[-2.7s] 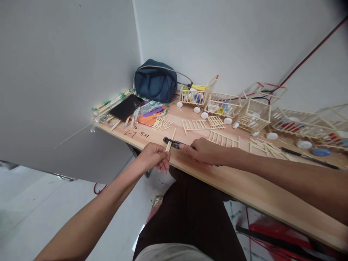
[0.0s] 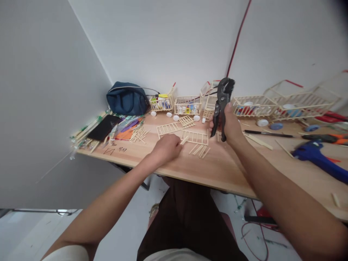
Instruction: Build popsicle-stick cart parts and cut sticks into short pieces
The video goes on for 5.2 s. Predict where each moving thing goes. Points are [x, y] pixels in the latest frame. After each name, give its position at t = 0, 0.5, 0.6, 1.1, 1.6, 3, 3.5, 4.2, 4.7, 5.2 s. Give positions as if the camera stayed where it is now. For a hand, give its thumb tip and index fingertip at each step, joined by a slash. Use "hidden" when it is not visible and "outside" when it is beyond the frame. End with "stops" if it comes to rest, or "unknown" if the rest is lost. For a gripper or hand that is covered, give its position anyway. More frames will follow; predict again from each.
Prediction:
black hand cutter: [222, 105] [228, 108] [228, 109] [222, 110] [225, 109] [219, 112] [215, 114] [220, 111] [217, 112] [206, 115]
left hand: [181, 147]/[178, 154] [188, 148]/[187, 149] [188, 146]/[185, 148] [145, 139]/[141, 149] unknown
right hand: [227, 104]/[205, 120] [237, 104]/[216, 119] [236, 105]/[216, 120] [229, 108]/[212, 122] [229, 107]/[213, 122] [206, 121]/[207, 125] [203, 124]/[204, 128] [205, 122]/[206, 127] [203, 125]/[204, 129] [197, 128]/[203, 133]

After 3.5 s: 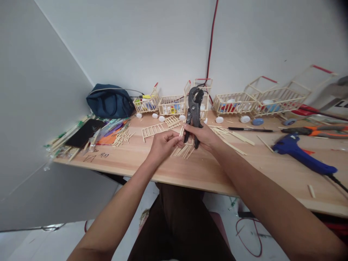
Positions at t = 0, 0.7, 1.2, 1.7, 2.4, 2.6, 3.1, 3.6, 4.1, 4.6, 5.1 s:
black hand cutter: [194, 114] [197, 110] [195, 111] [186, 115] [181, 118] [173, 127] [137, 144] [131, 146] [128, 147] [126, 148] [125, 146]
pair of short wooden sticks: [182, 133] [184, 130] [183, 132] [179, 135] [169, 138] [145, 141] [115, 149] [111, 153] [112, 154] [113, 155] [109, 152]
left hand: [184, 137]/[183, 141] [181, 135]/[183, 140] [183, 136]/[182, 137] [182, 134]/[180, 140] [177, 139]/[172, 148] [152, 142]/[152, 149] [116, 148]/[127, 152] [111, 152]/[123, 153] [112, 153]/[124, 152] [116, 155]/[122, 158] [115, 150]/[117, 158]
right hand: [182, 124]/[186, 128] [184, 123]/[187, 128] [182, 126]/[186, 130] [178, 129]/[185, 133] [171, 132]/[177, 138] [164, 134]/[173, 146] [132, 147]/[144, 158] [125, 149]/[141, 158] [124, 151]/[144, 157] [122, 153]/[145, 156] [123, 148]/[144, 152]

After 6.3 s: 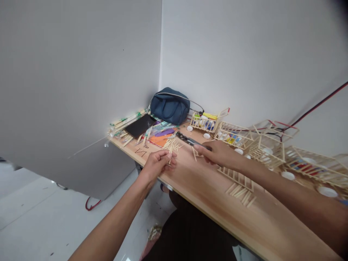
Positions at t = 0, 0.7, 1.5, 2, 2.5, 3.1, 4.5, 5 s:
black hand cutter: [190, 141] [340, 166] [318, 161] [304, 158] [305, 157] [304, 158] [312, 156] [299, 152]
pair of short wooden sticks: [171, 154] [235, 181] hidden hidden hidden hidden hidden hidden
left hand: [176, 155]/[177, 157] [232, 186]/[229, 189] [278, 202]/[247, 209] [241, 190]/[232, 180] [189, 139]/[183, 133] [172, 132]/[166, 139] unknown
right hand: [194, 146]/[204, 160] outside/[293, 158] [329, 169]/[290, 166] [310, 167]/[284, 169] [311, 167]/[284, 168] [309, 167]/[284, 169] [319, 167]/[290, 169] [307, 166]/[287, 171]

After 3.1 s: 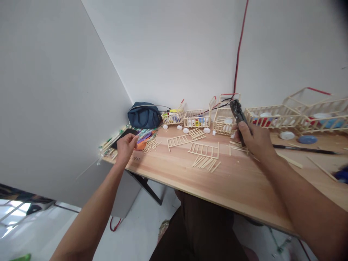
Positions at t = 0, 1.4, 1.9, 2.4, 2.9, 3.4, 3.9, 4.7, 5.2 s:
black hand cutter: [239, 117] [243, 114] [236, 115] [237, 113] [241, 113] [241, 114] [242, 115] [303, 111] outside
wide ladder-like stick panel: [204, 150] [204, 150] [204, 150] [204, 150] [205, 148] [210, 145] [203, 142] stops
right hand: [240, 123]/[235, 132] [242, 121]/[235, 130] [236, 123]/[234, 132] [238, 122]/[234, 131] [244, 122]/[240, 129] [245, 121]/[241, 129] [246, 122]/[243, 129] [303, 122]/[309, 137] outside

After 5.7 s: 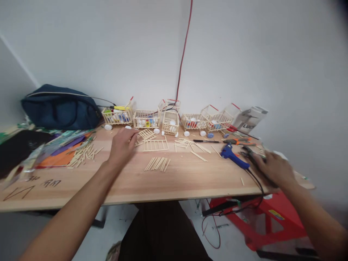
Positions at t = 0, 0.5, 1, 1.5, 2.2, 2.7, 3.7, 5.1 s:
left hand: [137, 135]/[140, 133] [141, 165]/[146, 163] [144, 166]/[151, 163] [147, 170]/[153, 168] [150, 171]/[155, 170] [151, 173]/[156, 170] [145, 166]/[150, 164] [149, 167]/[159, 163]
right hand: [254, 154]/[259, 154] [176, 169]/[177, 167] [167, 172]/[167, 159] [169, 170]/[169, 161] [170, 169]/[169, 163] [170, 169]/[169, 164] [171, 169]/[170, 164] [171, 157]/[166, 155]

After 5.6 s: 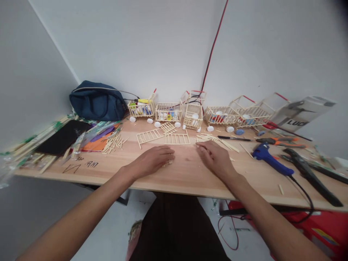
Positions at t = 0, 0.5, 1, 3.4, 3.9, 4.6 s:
left hand: [168, 161]/[176, 159] [169, 160]/[172, 159] [170, 160]/[172, 158] [164, 151]/[168, 151] [155, 146]/[159, 144] [77, 155]/[73, 150]
right hand: [202, 149]/[197, 146] [190, 153]/[186, 154] [208, 176]/[200, 172] [205, 142]/[198, 142] unknown

